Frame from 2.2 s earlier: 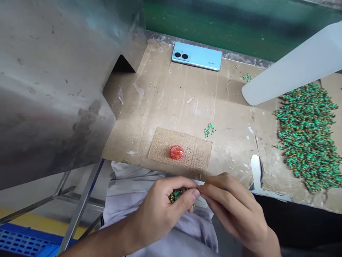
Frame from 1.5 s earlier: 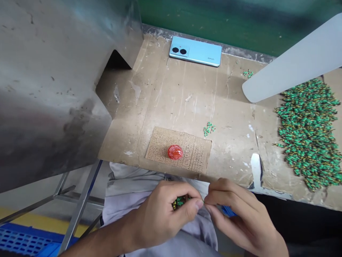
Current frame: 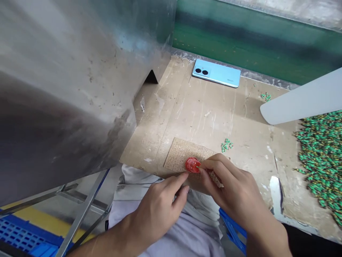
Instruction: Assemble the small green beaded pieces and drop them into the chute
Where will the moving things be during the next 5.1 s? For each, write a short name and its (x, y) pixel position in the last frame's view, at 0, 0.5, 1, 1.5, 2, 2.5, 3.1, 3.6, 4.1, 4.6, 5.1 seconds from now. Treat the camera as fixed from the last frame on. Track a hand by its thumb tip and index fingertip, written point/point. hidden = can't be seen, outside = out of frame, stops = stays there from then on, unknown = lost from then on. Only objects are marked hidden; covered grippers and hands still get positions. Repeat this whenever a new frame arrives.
small green bead pin: (198, 167) (214, 172) (230, 178) (223, 183) (223, 178) (224, 177) (231, 183) (231, 207) (225, 206) (220, 218) (218, 221)
green and gold beaded piece: hidden hidden hidden hidden hidden hidden (210, 208) (219, 210) (217, 206) (216, 214) (215, 217)
left hand: (186, 186)/(192, 174) (186, 186)/(192, 174) (193, 196)/(202, 185) (213, 204)/(217, 189) (214, 202)/(218, 187) (214, 202)/(217, 188) (227, 216)/(220, 215) (220, 211)/(225, 210) (227, 208)/(214, 198) (221, 218)/(222, 214) (218, 221)/(221, 217)
right hand: (203, 171)/(201, 172) (201, 169)/(201, 173) (236, 184)/(234, 187) (229, 188)/(227, 191) (226, 180)/(225, 184) (229, 180)/(226, 183) (236, 188)/(237, 192) (233, 210)/(234, 213) (225, 208)/(227, 209) (218, 211)/(219, 221) (217, 215)/(219, 223)

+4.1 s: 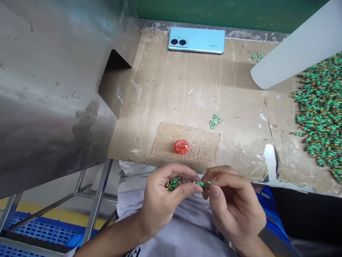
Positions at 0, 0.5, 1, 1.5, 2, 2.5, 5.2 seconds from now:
bunch of green and gold beaded pieces: (173, 184) (169, 193) hidden hidden hidden (171, 195) (184, 190)
small green bead pin: (209, 183) (204, 195) (203, 198) (202, 198) (204, 197) (203, 191) hidden
green and gold beaded piece: (200, 183) (200, 191) (200, 195) (200, 196) (202, 196) (200, 190) hidden
left hand: (209, 185)/(198, 177) (205, 194)/(205, 191) (203, 197)/(205, 194) (203, 198)/(204, 198) (194, 188)/(204, 199) (201, 193)/(206, 188) (197, 188)/(196, 185)
right hand: (210, 184)/(210, 186) (203, 188)/(204, 197) (203, 192)/(205, 200) (204, 194)/(204, 205) (203, 202)/(203, 202) (210, 197)/(205, 198) (241, 128)/(235, 127)

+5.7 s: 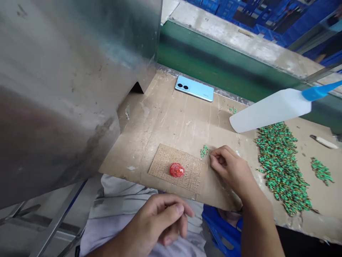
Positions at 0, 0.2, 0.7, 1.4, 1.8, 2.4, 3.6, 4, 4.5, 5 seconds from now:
bunch of green and gold beaded pieces: (175, 217) (173, 217) (168, 219) hidden hidden hidden hidden hidden hidden hidden
small green bead pin: hidden hidden hidden (187, 186) (183, 171) (183, 171) (179, 174) (191, 178) (204, 183) (204, 181)
left hand: (188, 204)/(194, 219) (189, 205)/(193, 225) (180, 216)/(171, 231) (176, 200)/(184, 207) (179, 198)/(185, 185) (178, 198)/(185, 184) stops
right hand: (212, 158)/(213, 161) (205, 184)/(205, 190) (190, 214)/(185, 216) (192, 187)/(190, 192) (186, 172)/(185, 176) (186, 171)/(185, 176) (183, 171)/(181, 177) (214, 175)/(212, 179) (207, 184)/(207, 190) (207, 184)/(206, 188)

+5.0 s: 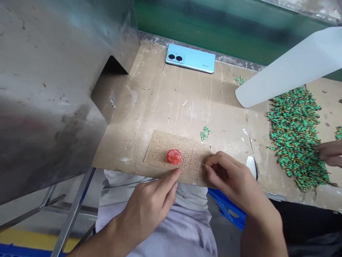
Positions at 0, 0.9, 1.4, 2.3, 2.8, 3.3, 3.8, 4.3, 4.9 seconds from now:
bunch of green and gold beaded pieces: hidden (165, 195) (173, 195) (162, 205) (158, 197) (157, 200) (158, 204) (157, 210) (158, 209)
small green bead pin: (205, 165) (215, 163) (213, 188) (210, 193) (190, 204) (186, 210) (186, 214) (188, 217) (189, 217)
green and gold beaded piece: hidden hidden hidden (182, 199) (183, 203) (183, 207) (184, 212) (185, 215) (186, 216)
left hand: (174, 184)/(181, 171) (179, 191)/(184, 182) (184, 196)/(181, 197) (194, 205)/(186, 202) (193, 211)/(187, 202) (196, 220)/(186, 209) (195, 216)/(187, 216) (194, 223)/(187, 217) (194, 224)/(187, 220)
right hand: (208, 167)/(207, 171) (219, 166)/(218, 172) (213, 190)/(214, 194) (212, 194)/(212, 198) (191, 204)/(195, 212) (187, 204)/(190, 213) (186, 208)/(187, 216) (186, 209)/(188, 220) (187, 214)/(190, 226)

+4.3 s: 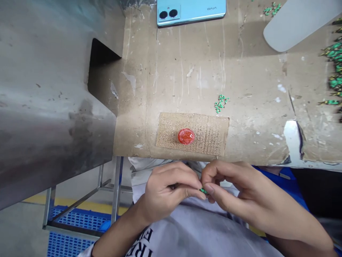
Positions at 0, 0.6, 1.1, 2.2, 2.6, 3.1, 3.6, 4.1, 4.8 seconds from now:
bunch of green and gold beaded pieces: (173, 187) (173, 186) (172, 186) (174, 188) (175, 189) (173, 195) (174, 191) (173, 188) (175, 184)
left hand: (212, 198)/(204, 192) (213, 199)/(204, 195) (209, 196)/(203, 195) (204, 195)/(202, 197) (210, 198)/(204, 190) (195, 190)/(206, 185) (193, 188)/(203, 187) (192, 189)/(202, 193) (198, 189)/(203, 191)
right hand: (203, 185)/(207, 195) (204, 190)/(208, 200) (207, 195)/(205, 199) (203, 194)/(205, 200) (208, 196)/(203, 201) (220, 201)/(203, 200) unknown

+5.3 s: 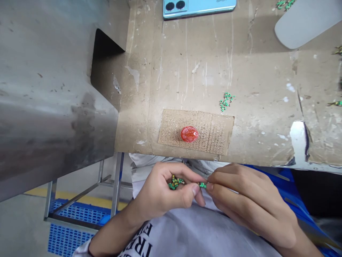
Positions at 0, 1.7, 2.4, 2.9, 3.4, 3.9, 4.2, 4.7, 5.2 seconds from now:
bunch of green and gold beaded pieces: (175, 183) (207, 176) (186, 172) (187, 183) (187, 181) (187, 178) (183, 176) (178, 172) (172, 166)
small green bead pin: hidden hidden hidden (235, 104) (227, 127) (216, 153) (209, 171) (205, 158) (201, 146)
left hand: (200, 190)/(207, 188) (228, 183)/(231, 175) (199, 177)/(204, 162) (192, 166)/(209, 161) (207, 167)/(216, 177) (210, 172)/(213, 176) (205, 172)/(208, 173) (198, 167)/(202, 174) (186, 158)/(194, 163)

